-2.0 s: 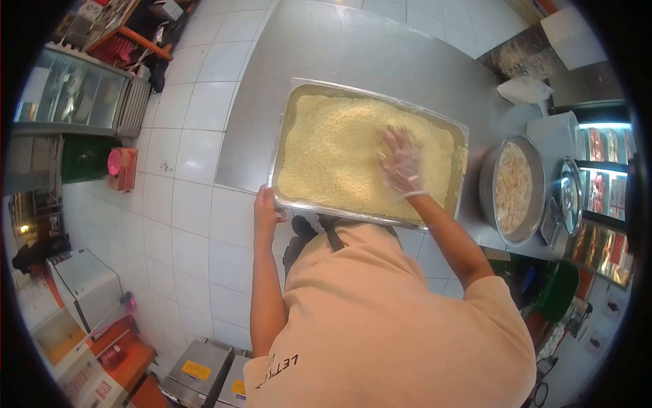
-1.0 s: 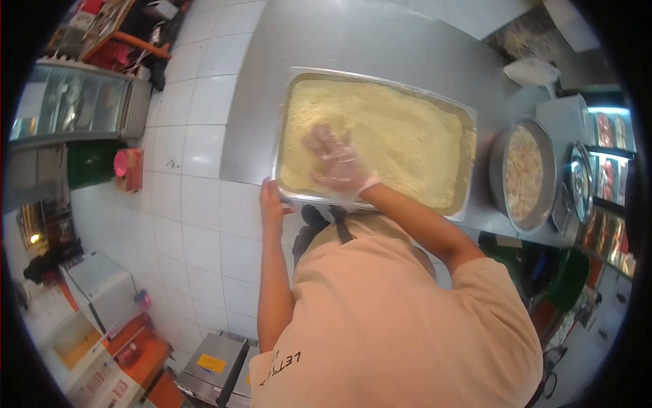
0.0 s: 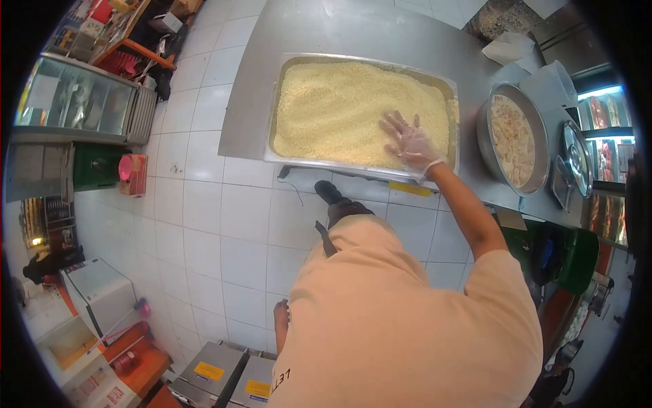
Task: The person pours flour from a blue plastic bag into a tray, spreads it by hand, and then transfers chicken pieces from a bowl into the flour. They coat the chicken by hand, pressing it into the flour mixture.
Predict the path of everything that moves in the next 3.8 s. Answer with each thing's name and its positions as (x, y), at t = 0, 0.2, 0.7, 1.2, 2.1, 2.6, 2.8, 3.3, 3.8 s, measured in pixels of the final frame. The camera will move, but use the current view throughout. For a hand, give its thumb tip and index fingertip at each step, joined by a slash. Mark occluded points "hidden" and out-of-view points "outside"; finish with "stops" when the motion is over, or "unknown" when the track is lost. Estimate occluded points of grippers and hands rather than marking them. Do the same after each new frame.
grey plastic tub: hidden hidden hidden hidden hidden (530, 203) (530, 203) (524, 209) (519, 216)
left hand: (283, 298)/(285, 298) (296, 312)/(300, 314) (324, 282)/(325, 287) (494, 339)/(494, 336) (530, 310)/(528, 308) (550, 230)/(552, 227) (547, 222)/(551, 223) stops
right hand: (388, 145)/(382, 120) (394, 127)/(391, 102) (446, 238)/(458, 199) (538, 332)/(544, 307) (520, 314)/(517, 308) (510, 271)/(506, 269) (512, 237)/(508, 238) (502, 194)/(498, 194) (507, 214)/(502, 216)

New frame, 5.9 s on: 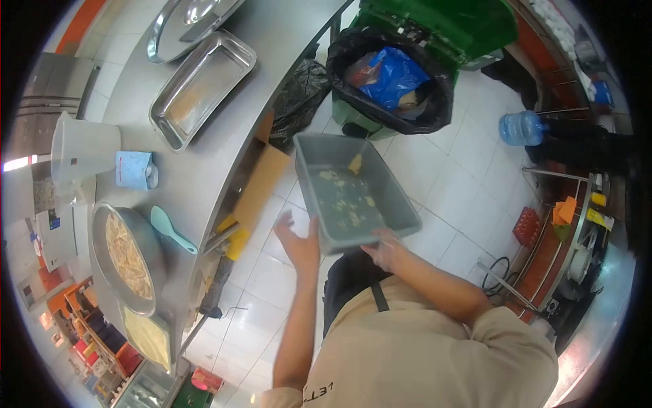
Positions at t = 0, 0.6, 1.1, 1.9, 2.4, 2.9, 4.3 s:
grey plastic tub: (354, 192) (433, 277) (450, 83) (438, 67) (436, 58) (437, 116) outside
left hand: (315, 217)/(291, 213) (352, 321)/(320, 261) (500, 88)/(474, 34) (487, 83)/(470, 39) (498, 76)/(481, 32) (360, 225)/(318, 167) (324, 399)/(320, 394)
right hand: (371, 228)/(368, 231) (459, 251)/(453, 239) (394, 202)/(388, 192) (382, 187)/(370, 188) (371, 197)/(362, 202) (463, 100)/(463, 98) (229, 398)/(231, 387)

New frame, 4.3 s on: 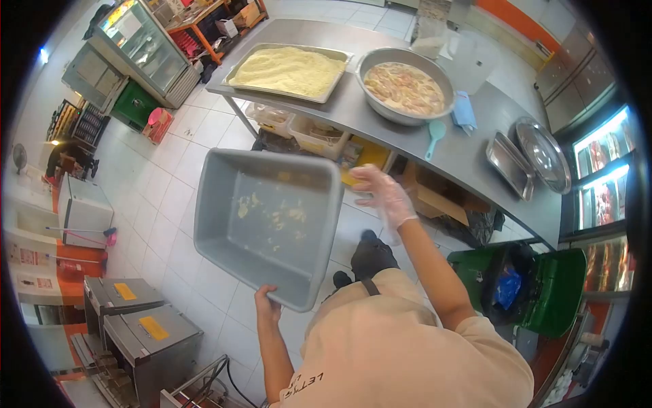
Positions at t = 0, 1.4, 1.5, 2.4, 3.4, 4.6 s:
grey plastic tub: (268, 222) (311, 19) (313, 23) stops
left hand: (273, 287)/(274, 280) (314, 27)/(316, 31) (317, 31)/(319, 36) (271, 28)/(267, 29) (298, 56)/(308, 48) (276, 86)/(283, 97)
right hand: (363, 178)/(352, 178) (323, 84)/(336, 88) (323, 81)/(335, 84) (315, 74)/(327, 72) (333, 15)/(346, 4) (441, 129)/(442, 135)

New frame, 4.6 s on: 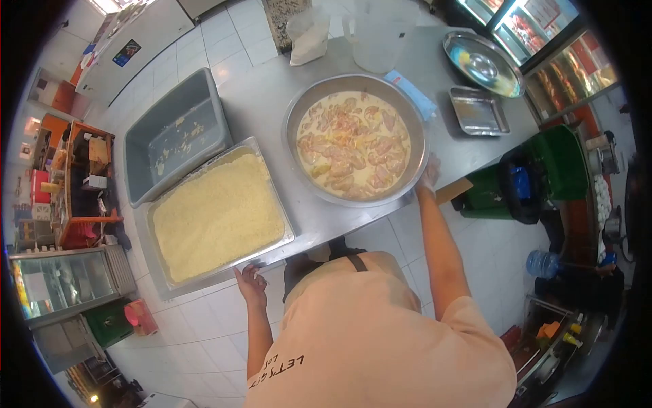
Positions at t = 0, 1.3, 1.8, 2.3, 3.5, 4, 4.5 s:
left hand: (234, 268)/(252, 268) (353, 204)/(349, 198) (310, 191)/(307, 189) (319, 198)/(314, 191) (300, 195)/(299, 195) (299, 194)/(299, 192) (307, 204)/(295, 199)
right hand: (421, 155)/(422, 156) (456, 193)/(388, 161) (423, 186)/(352, 168) (380, 202)/(321, 186) (404, 185)/(340, 176) (380, 182)/(315, 193) (396, 178)/(330, 171)

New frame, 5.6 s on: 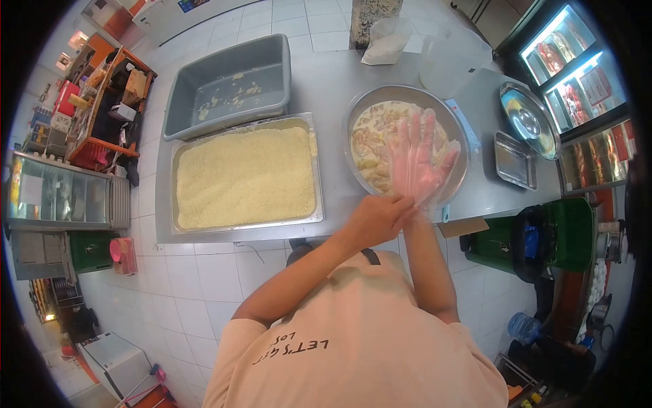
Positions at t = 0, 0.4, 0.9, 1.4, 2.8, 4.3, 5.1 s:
teal plastic spoon: (445, 213) (445, 213) (445, 213) (445, 213) hidden (408, 147) (425, 124)
left hand: (414, 211)/(404, 212) (407, 216)/(395, 210) (408, 229)/(408, 223) (436, 242)/(425, 228) (265, 270)/(266, 284) (227, 276)/(230, 282) (236, 274)/(239, 278)
right hand: (458, 152)/(429, 116) (473, 157)/(434, 116) (463, 138)/(432, 119) (421, 155)/(434, 140) (447, 198)/(452, 191) (403, 151)/(417, 152) (422, 134)/(424, 132)

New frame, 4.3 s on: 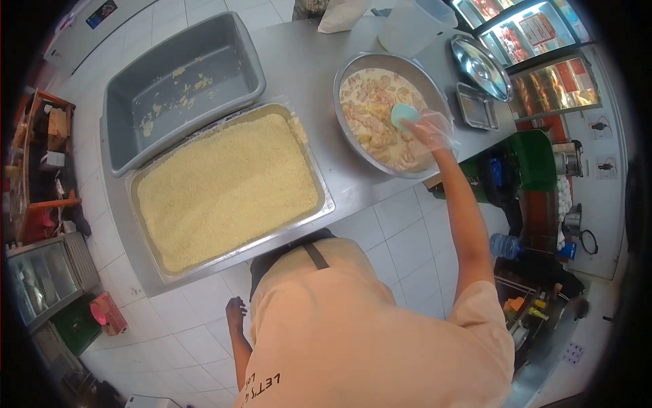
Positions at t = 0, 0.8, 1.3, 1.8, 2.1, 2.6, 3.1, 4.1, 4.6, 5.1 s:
teal plastic spoon: (406, 117) (409, 89) (390, 72) (401, 101) (391, 104) (405, 93) (392, 108) (375, 116) (403, 110) (399, 116)
raw chicken piece: hidden (386, 97) (363, 80) (251, 153) stops
raw chicken piece: hidden hidden hidden hidden hidden (379, 101) (267, 174) stops
raw chicken piece: hidden hidden hidden hidden hidden hidden hidden (342, 136) (265, 192) (265, 192)
left hand: (237, 299)/(242, 303) (245, 292)/(249, 295) (243, 287)/(248, 291) (250, 298)/(251, 298) (243, 293)/(247, 296) (248, 292)/(251, 295) (244, 289)/(246, 292) (246, 291)/(249, 294) (247, 297)/(248, 299) (245, 290)/(246, 292)
right hand: (403, 122)/(412, 120) (407, 100)/(406, 97) (378, 86)/(387, 79) (400, 107)/(410, 100) (382, 111)/(395, 111) (399, 111)/(398, 102) (376, 122)/(396, 113) (366, 134)/(376, 123) (399, 120)/(407, 117) (393, 125)/(406, 121)

